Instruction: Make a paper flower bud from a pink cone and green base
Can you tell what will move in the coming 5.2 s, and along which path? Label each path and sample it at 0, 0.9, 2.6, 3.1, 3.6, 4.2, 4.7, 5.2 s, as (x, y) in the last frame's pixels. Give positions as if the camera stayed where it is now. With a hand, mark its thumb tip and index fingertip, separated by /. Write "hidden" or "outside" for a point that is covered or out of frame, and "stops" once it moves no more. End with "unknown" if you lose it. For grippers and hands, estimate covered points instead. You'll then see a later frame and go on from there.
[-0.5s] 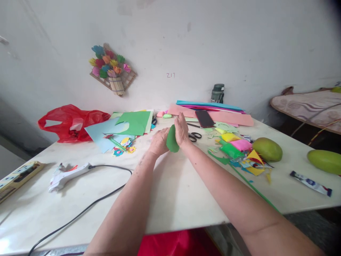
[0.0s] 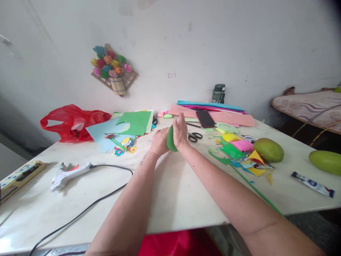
pink paper cone on green round base: (171, 139) (170, 135) (172, 132) (173, 139) (169, 136) (170, 140) stops
right hand: (174, 119)/(179, 112) (178, 116)/(182, 108) (185, 118)/(174, 124) (177, 126)/(171, 130) (170, 133)/(169, 123) (176, 140)/(168, 129) (169, 144)/(169, 127) (165, 140)/(167, 133)

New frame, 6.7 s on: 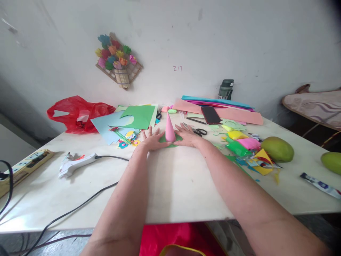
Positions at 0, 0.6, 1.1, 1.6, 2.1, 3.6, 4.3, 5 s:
pink paper cone on green round base: (170, 134) (170, 134) (171, 134) (173, 134) (173, 135) (170, 133) (172, 133) (181, 121)
left hand: (170, 146)/(165, 132) (169, 128)/(164, 116) unknown
right hand: (174, 145)/(171, 132) (171, 137)/(172, 123) (181, 136)/(173, 121) (184, 131)/(179, 120) (179, 136)/(173, 125) (168, 138)/(170, 131) (178, 129)/(177, 128) (189, 123)/(190, 124)

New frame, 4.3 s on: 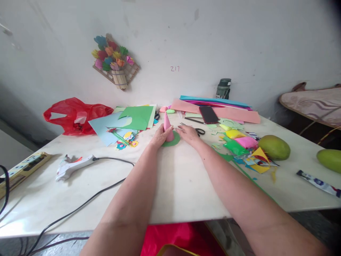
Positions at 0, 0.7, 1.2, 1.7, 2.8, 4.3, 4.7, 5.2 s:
pink paper cone on green round base: (169, 133) (179, 121) (174, 121) (165, 122) (160, 122) (163, 119) (164, 115) (154, 118)
black-handled scissors: (198, 131) (198, 131) (198, 131) (193, 130) (189, 127) (194, 119) (182, 127) (171, 123)
left hand: (174, 127)/(172, 126) (165, 116)/(162, 113) (179, 130)/(177, 124) (170, 129)/(166, 122) (165, 128)/(161, 120) (170, 125)/(171, 122) (172, 121)/(174, 121) (163, 120)/(162, 116)
right hand: (176, 129)/(175, 128) (187, 123)/(188, 124) (181, 124)/(182, 125) (197, 129)/(198, 126) (184, 129)/(186, 129) (191, 113)/(190, 119) (174, 126)/(177, 127) (179, 124)/(178, 123)

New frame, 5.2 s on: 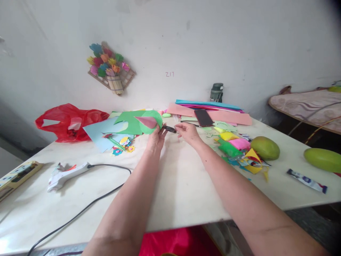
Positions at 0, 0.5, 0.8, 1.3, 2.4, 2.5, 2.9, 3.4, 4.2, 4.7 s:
pink paper cone on green round base: (150, 122) (142, 123) (139, 121) (145, 120) (152, 120) (152, 121) (154, 123) (154, 122) (166, 126) (166, 127)
black-handled scissors: (167, 128) (160, 126) (158, 124) (163, 126) (165, 134) (164, 136) (163, 138) (165, 138) (184, 126) (183, 127)
left hand: (159, 125)/(158, 121) (151, 124)/(151, 121) (149, 121)/(149, 119) (155, 122)/(154, 119) (160, 124)/(159, 121) (161, 124)/(160, 121) (163, 126)/(161, 124) (164, 127)/(159, 123) (170, 136)/(171, 133) (173, 133)/(171, 128)
right hand: (175, 128)/(174, 127) (185, 118)/(182, 128) (171, 136)/(171, 133) (189, 134)/(194, 130) (168, 134)/(166, 135) (166, 136)/(165, 134) (167, 137)/(170, 135) (165, 140)/(167, 138) (177, 129)/(183, 124) (177, 128)/(182, 124)

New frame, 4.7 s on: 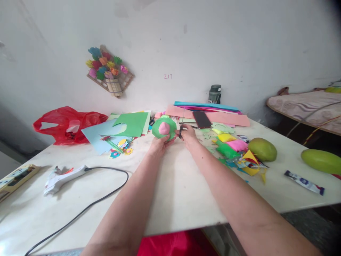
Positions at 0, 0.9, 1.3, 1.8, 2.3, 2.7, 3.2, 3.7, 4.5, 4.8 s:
pink paper cone on green round base: (164, 129) (154, 129) stops
black-handled scissors: (181, 129) (175, 139) stops
left hand: (171, 135)/(169, 130) (161, 132)/(158, 129) (161, 132)/(160, 129) (162, 132)/(159, 128) (161, 132)/(159, 127) (161, 132)/(160, 129) stops
right hand: (175, 130)/(180, 126) (170, 138)/(174, 142) (168, 139)/(173, 142) (167, 140)/(173, 143) (168, 139)/(173, 143) (168, 140)/(173, 143) (167, 140)/(173, 143) (167, 140)/(172, 143) (168, 139)/(172, 143) (167, 137)/(172, 142)

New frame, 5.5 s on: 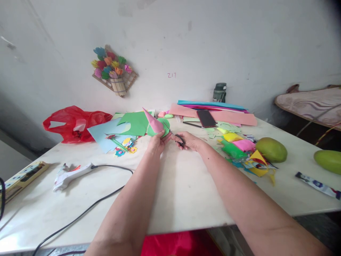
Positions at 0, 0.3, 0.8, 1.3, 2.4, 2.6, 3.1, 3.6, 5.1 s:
pink paper cone on green round base: (157, 127) (157, 126) (158, 126) (161, 127) (161, 137) (161, 137) (161, 138) (162, 140) (162, 141)
left hand: (165, 131)/(164, 128) (165, 132)/(164, 129) (166, 131)/(165, 129) (149, 124)/(157, 122) (158, 129)/(155, 131) (157, 129)/(155, 131) (157, 129)/(156, 130) (160, 130)/(159, 131) (161, 132)/(159, 131)
right hand: (171, 136)/(175, 141) (171, 136)/(174, 140) (170, 136)/(174, 140) (173, 136)/(178, 139) (180, 142)/(179, 143) stops

